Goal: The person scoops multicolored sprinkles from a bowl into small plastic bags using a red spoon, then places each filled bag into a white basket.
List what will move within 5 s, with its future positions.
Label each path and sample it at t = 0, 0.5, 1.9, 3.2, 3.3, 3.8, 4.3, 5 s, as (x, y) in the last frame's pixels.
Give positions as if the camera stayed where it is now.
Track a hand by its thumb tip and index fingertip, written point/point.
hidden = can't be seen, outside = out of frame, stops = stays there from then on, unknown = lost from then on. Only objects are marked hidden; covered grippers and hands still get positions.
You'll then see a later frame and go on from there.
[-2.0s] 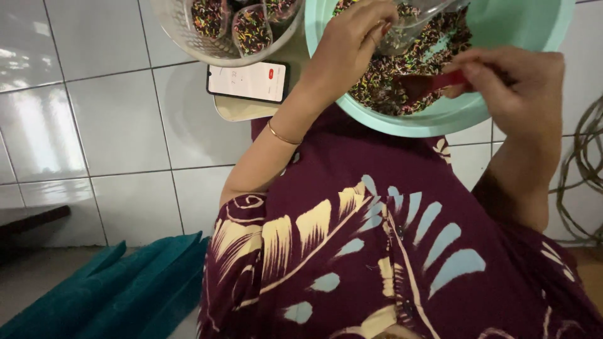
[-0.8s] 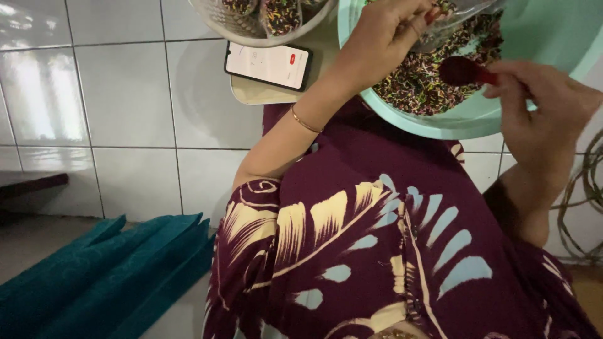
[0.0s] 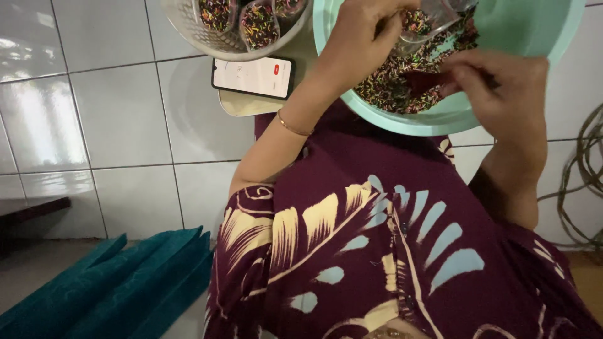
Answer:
red plastic spoon: (441, 79) (515, 40) (437, 72) (413, 89) (413, 89) (484, 60) (500, 25) (430, 84)
left hand: (396, 14)/(421, 9) (392, 33)/(401, 36) (395, 28)/(403, 32) (397, 30)/(400, 36) (395, 31)/(400, 37) (396, 31)/(401, 36) (390, 31)/(402, 29) (405, 33)/(405, 40)
right hand: (450, 64)/(441, 62) (601, 28)/(577, 17) (466, 58)/(450, 54) (418, 84)/(408, 75) (421, 84)/(410, 70) (547, 47)/(535, 36) (544, 41)/(530, 34) (433, 74)/(426, 66)

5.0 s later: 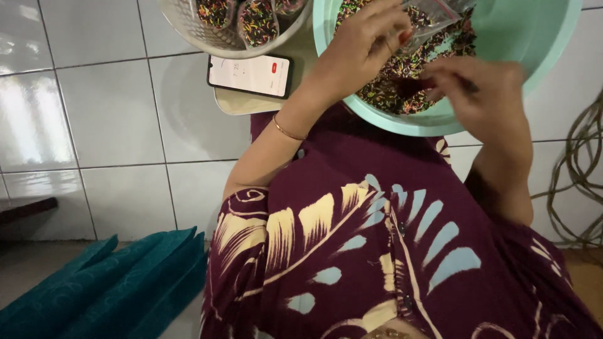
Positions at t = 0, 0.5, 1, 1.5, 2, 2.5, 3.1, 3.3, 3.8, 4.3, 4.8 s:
red plastic spoon: (429, 84) (493, 55) (527, 34) (467, 90) (464, 88) (469, 79) hidden hidden hidden hidden hidden
larger clear plastic bag: hidden hidden hidden outside outside outside outside outside (414, 26) outside outside
left hand: (405, 33)/(405, 39) (394, 37)/(405, 39) (399, 27)/(411, 24) (404, 33)/(411, 34) (391, 56)/(406, 40) (386, 46)/(401, 38) (390, 54)/(396, 51) (393, 47)/(399, 45) (389, 51)/(400, 48) (386, 50)/(398, 43) (387, 40)/(401, 28)
right hand: (432, 74)/(424, 66) (565, 37)/(551, 29) (572, 58)/(558, 41) (473, 96)/(471, 78) (481, 82)/(475, 73) (494, 75)/(488, 66) outside outside (447, 11)/(444, 18) outside outside

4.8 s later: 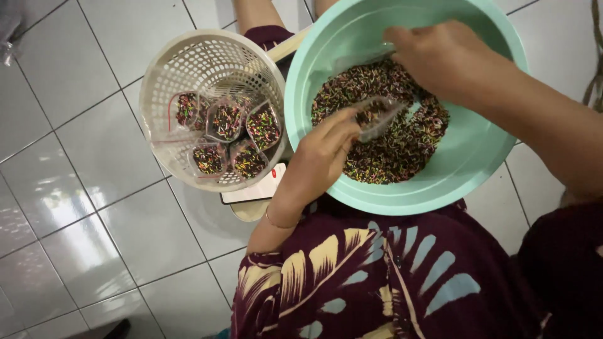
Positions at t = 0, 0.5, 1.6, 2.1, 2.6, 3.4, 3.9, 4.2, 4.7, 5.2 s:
red plastic spoon: hidden (424, 101) (445, 135) (447, 110) hidden hidden hidden hidden hidden (431, 130)
larger clear plastic bag: (366, 58) (372, 47) stops
left hand: (351, 141)/(359, 132) (353, 125)/(363, 117) (359, 130)/(375, 121) (351, 141)/(371, 125) (359, 141)/(371, 137) (376, 158)/(398, 97) (374, 156)/(397, 102) (382, 152)/(398, 95) (375, 150)/(391, 101) (371, 143)/(381, 100)
right hand: (404, 55)/(396, 44) (404, 120)/(400, 107) (454, 122)/(439, 124) (452, 129)/(450, 128) (406, 139)/(392, 118) (394, 139)/(393, 138) (396, 136)/(393, 132) (397, 131)/(394, 126) (402, 131)/(395, 126) (420, 132)/(417, 125)

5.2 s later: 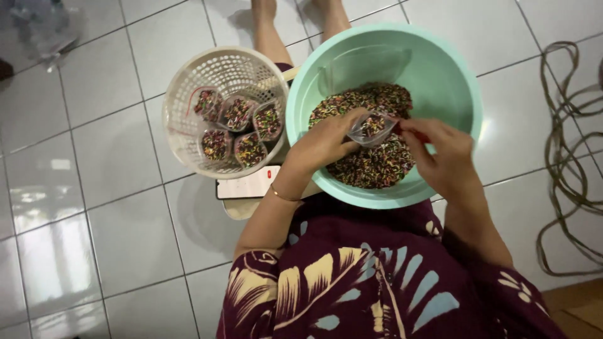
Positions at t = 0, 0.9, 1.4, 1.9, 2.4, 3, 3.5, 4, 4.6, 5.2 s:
red plastic spoon: (409, 131) (396, 166) (396, 168) (403, 155) (409, 152) (412, 146) (417, 123) (428, 153) (387, 173) (395, 164)
left hand: (360, 147)/(370, 110) (356, 146)/(370, 108) (359, 147)/(367, 114) (358, 147)/(366, 114) (358, 147)/(366, 114) (355, 148)/(365, 116) (358, 149)/(366, 114) (370, 141)/(372, 103) (358, 122)/(369, 103) (357, 130)/(373, 116)
right hand: (400, 133)/(397, 125) (385, 172)/(378, 167) (396, 165)/(385, 165) (414, 148)/(406, 148) (427, 140)/(417, 141) (437, 135)/(425, 135) (436, 116)/(427, 114) (448, 154)/(439, 159) (374, 175)/(370, 171) (404, 158)/(399, 158)

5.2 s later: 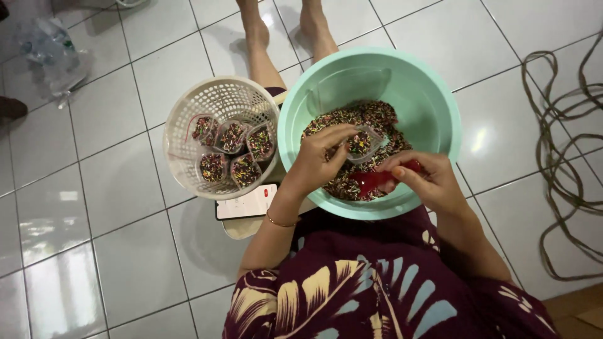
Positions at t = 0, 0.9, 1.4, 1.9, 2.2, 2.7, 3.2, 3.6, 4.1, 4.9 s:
red plastic spoon: (384, 176) (390, 173) (389, 172) (391, 170) (391, 170) (403, 166) (388, 145) (366, 178) (375, 188) (387, 147)
right hand: (392, 170)/(387, 170) (400, 165)/(395, 165) (399, 163)/(394, 164) (405, 160)/(398, 161) (406, 161)/(400, 160) (424, 155)/(412, 155) (406, 165)/(401, 163) (368, 186)/(364, 184) (374, 186)/(370, 186) (389, 164)/(387, 158)

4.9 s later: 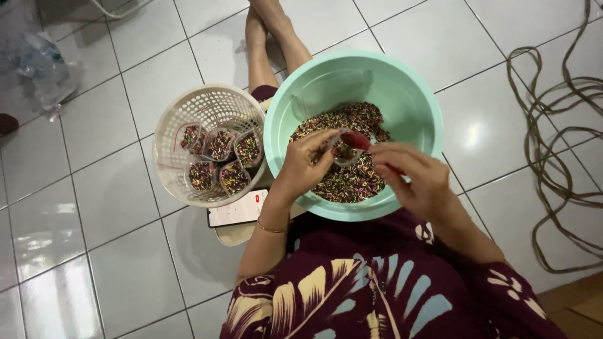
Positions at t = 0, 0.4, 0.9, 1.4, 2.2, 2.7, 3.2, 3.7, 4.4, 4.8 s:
red plastic spoon: (369, 148) (379, 171) (371, 173) (365, 174) (375, 164) (386, 160) (369, 155) (383, 157) (348, 173) (365, 172)
right hand: (372, 165)/(370, 159) (380, 178)/(378, 177) (355, 188)/(353, 189) (368, 168)/(363, 172) (389, 150)/(382, 155) (413, 150)/(402, 150) (371, 168)/(377, 161) (413, 156)/(400, 160) (354, 186)/(349, 184) (365, 168)/(359, 172)

